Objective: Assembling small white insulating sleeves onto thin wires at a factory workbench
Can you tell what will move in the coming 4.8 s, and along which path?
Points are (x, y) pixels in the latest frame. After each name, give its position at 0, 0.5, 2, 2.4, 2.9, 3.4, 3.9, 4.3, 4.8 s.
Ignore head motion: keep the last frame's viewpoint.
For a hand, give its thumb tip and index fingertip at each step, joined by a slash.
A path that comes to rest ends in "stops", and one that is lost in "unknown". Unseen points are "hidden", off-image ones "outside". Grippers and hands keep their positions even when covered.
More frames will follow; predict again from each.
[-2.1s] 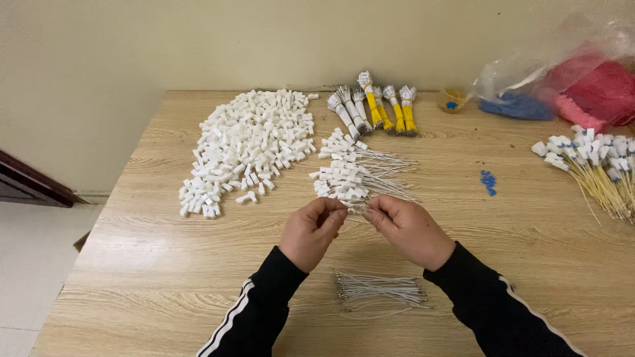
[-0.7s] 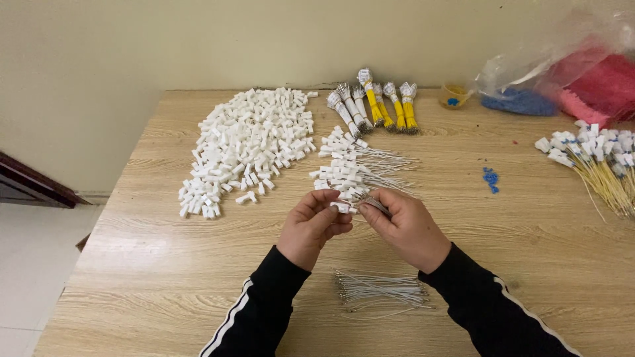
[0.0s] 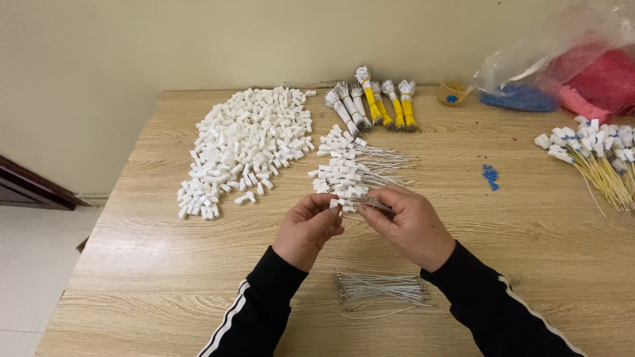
bunch of thin white wires: (377, 204) (379, 208) (390, 179) (372, 201) (373, 202) (375, 204) (377, 200) (375, 204) (372, 203)
white insulating sleeve: (336, 203) (344, 212) (330, 220) (335, 231) stops
white insulating sleeve: (250, 196) (250, 196) (250, 196) (265, 195) (285, 192) (349, 203) (348, 197) stops
left hand: (337, 211)/(336, 198) (338, 215)/(344, 205) (336, 208)/(326, 189) (259, 198)/(248, 196) (288, 198)/(290, 180) (345, 204)/(349, 203) (342, 201)/(348, 193) (335, 196)/(338, 187) (337, 198)/(340, 192)
right hand: (361, 207)/(362, 206) (363, 213)/(364, 208) (386, 181)/(381, 178) (361, 209)/(354, 197) (360, 206)/(358, 204) (362, 205)/(361, 210) (364, 207)/(363, 202) stops

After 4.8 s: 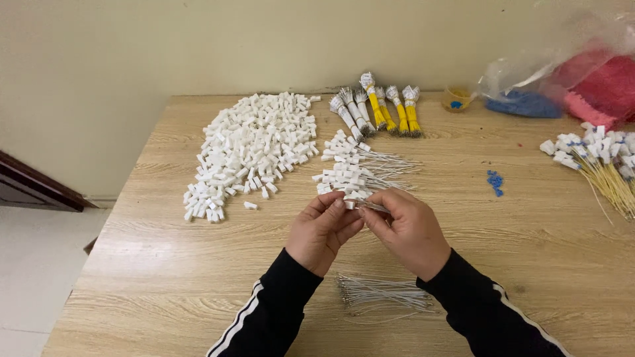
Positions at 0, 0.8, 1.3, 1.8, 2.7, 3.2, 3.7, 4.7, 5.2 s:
bunch of thin white wires: (375, 207) (371, 211) (382, 198) (376, 206) (380, 211) (379, 213) (378, 216) (378, 200) (382, 191)
white insulating sleeve: (349, 203) (350, 207) (341, 228) stops
white insulating sleeve: (251, 205) (251, 205) (287, 206) (332, 207) (350, 211) (353, 211) (352, 214) (333, 220) (333, 220)
left hand: (341, 202)/(343, 197) (347, 206)/(346, 201) (253, 211)/(252, 201) (328, 210)/(332, 199) (346, 210)/(348, 213) (344, 207)/(348, 208) (344, 211)/(347, 212) (268, 191)/(258, 188) (314, 196)/(317, 186)
right hand: (362, 211)/(365, 209) (364, 214)/(363, 213) (376, 202)/(371, 198) (363, 211)/(359, 206) (361, 215)/(364, 209) (366, 218)/(366, 215) (360, 218)/(365, 219) (370, 201)/(364, 198) (377, 194)/(370, 204)

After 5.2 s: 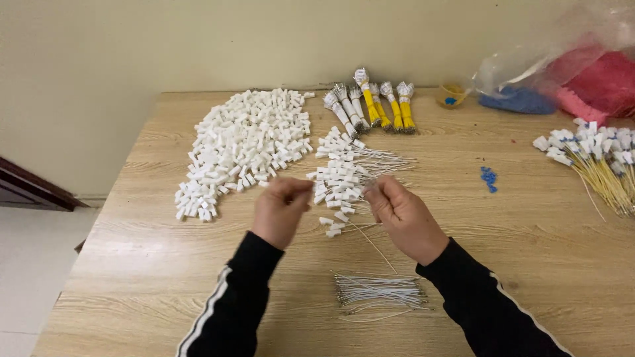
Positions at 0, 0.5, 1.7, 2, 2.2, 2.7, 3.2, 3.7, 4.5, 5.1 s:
bunch of thin white wires: (377, 188) (377, 207) (378, 206) (373, 207) (373, 206) (368, 211) (406, 175) (384, 198) (379, 204) (369, 208)
white insulating sleeve: (312, 188) (351, 205) (342, 204) (345, 207) (343, 205) (344, 208) (324, 222) (324, 222) (324, 222) hidden
white insulating sleeve: hidden (265, 185) (265, 185) (265, 185) (265, 185) (265, 185) hidden hidden (319, 193) (338, 200)
left hand: (308, 194)/(312, 183) (348, 206)/(348, 204) (335, 207)/(332, 189) (342, 212)/(339, 195) (342, 210)/(337, 194) (342, 211)/(338, 196) (296, 191)/(304, 182) (265, 197)/(267, 193) (311, 187)/(320, 177) (327, 194)/(333, 191)
right hand: (372, 191)/(365, 202) (362, 202)/(360, 214) (362, 207)/(364, 208) (358, 212)/(361, 209) (355, 209)/(357, 209) (354, 212)/(359, 215) (399, 176)/(390, 174) (367, 199)/(366, 193) (362, 202)/(362, 211) (355, 212)/(359, 217)

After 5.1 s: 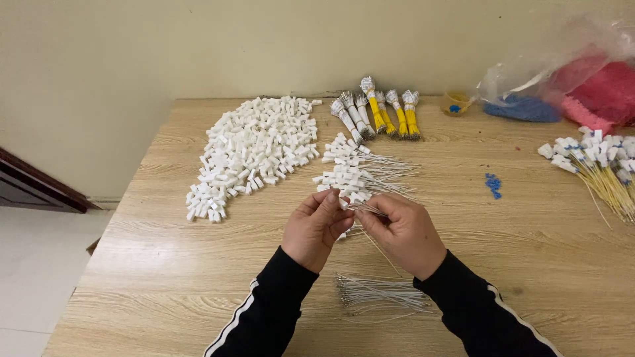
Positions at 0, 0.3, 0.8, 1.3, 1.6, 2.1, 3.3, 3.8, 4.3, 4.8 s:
bunch of thin white wires: (373, 209) (370, 211) (372, 208) (365, 205) (364, 203) (377, 191) (378, 207) stops
white insulating sleeve: (343, 202) (348, 206) (350, 205) (349, 204) (324, 224) hidden hidden hidden hidden hidden
left hand: (332, 196)/(339, 194) (342, 201)/(343, 203) (342, 197)/(340, 204) (345, 197)/(341, 202) (291, 187)/(280, 172) (282, 208)/(276, 196) (352, 209)/(353, 202) (351, 208)/(354, 203) (342, 205)/(341, 186) (340, 201)/(342, 194)
right hand: (360, 214)/(363, 219) (358, 214)/(363, 218) (363, 209)/(364, 213) (360, 207)/(361, 211) (361, 207)/(355, 207) (373, 196)/(370, 190) (364, 207)/(361, 206) stops

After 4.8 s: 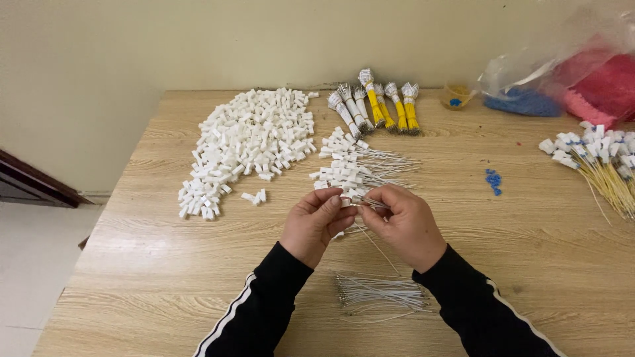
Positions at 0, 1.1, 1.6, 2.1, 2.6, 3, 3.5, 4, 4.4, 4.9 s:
white insulating sleeve: (262, 194) (262, 194) (293, 195) (329, 196) (341, 203) (340, 203) (342, 205) (341, 208) hidden hidden
white insulating sleeve: (257, 199) (257, 199) (257, 199) (257, 199) (257, 199) (257, 199) (257, 199) (257, 199) (287, 199) (331, 200)
left hand: (338, 199)/(340, 192) (344, 204)/(342, 203) (273, 195)/(265, 193) (332, 199)/(334, 187) (351, 211)/(346, 194) (348, 210)/(346, 194) (349, 212)/(348, 195) (346, 214)/(346, 200) (267, 203)/(258, 192) (332, 207)/(333, 189)
right hand: (361, 209)/(365, 203) (357, 211)/(357, 210) (369, 200)/(360, 189) (364, 199)/(360, 194) (367, 202)/(363, 200) (364, 203)/(360, 206) (364, 208)/(361, 208) (356, 215)/(357, 216) (373, 200)/(365, 198) (361, 209)/(357, 208)

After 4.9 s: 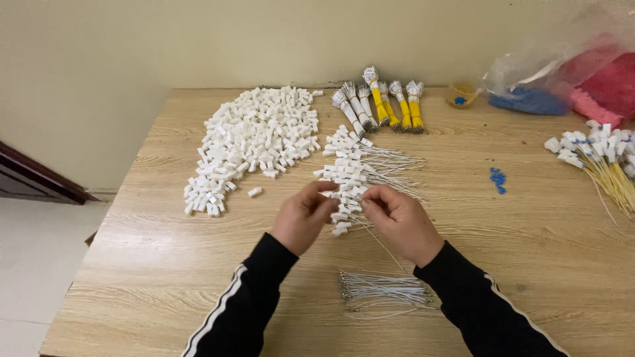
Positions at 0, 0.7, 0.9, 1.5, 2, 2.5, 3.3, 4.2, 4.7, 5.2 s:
white insulating sleeve: (335, 195) (355, 205) (349, 200) (344, 200) (348, 201) (345, 202) hidden hidden hidden hidden
white insulating sleeve: (255, 192) (255, 192) (255, 192) (255, 192) (255, 192) (255, 192) hidden (350, 201) (340, 199) (347, 200)
left hand: (336, 203)/(336, 186) (353, 204)/(354, 200) (342, 198)/(345, 194) (336, 193)/(346, 194) (339, 194)/(349, 196) (337, 193)/(345, 196) (265, 193)/(260, 185) (345, 200)/(346, 199) (335, 191)/(338, 189) (340, 192)/(341, 194)

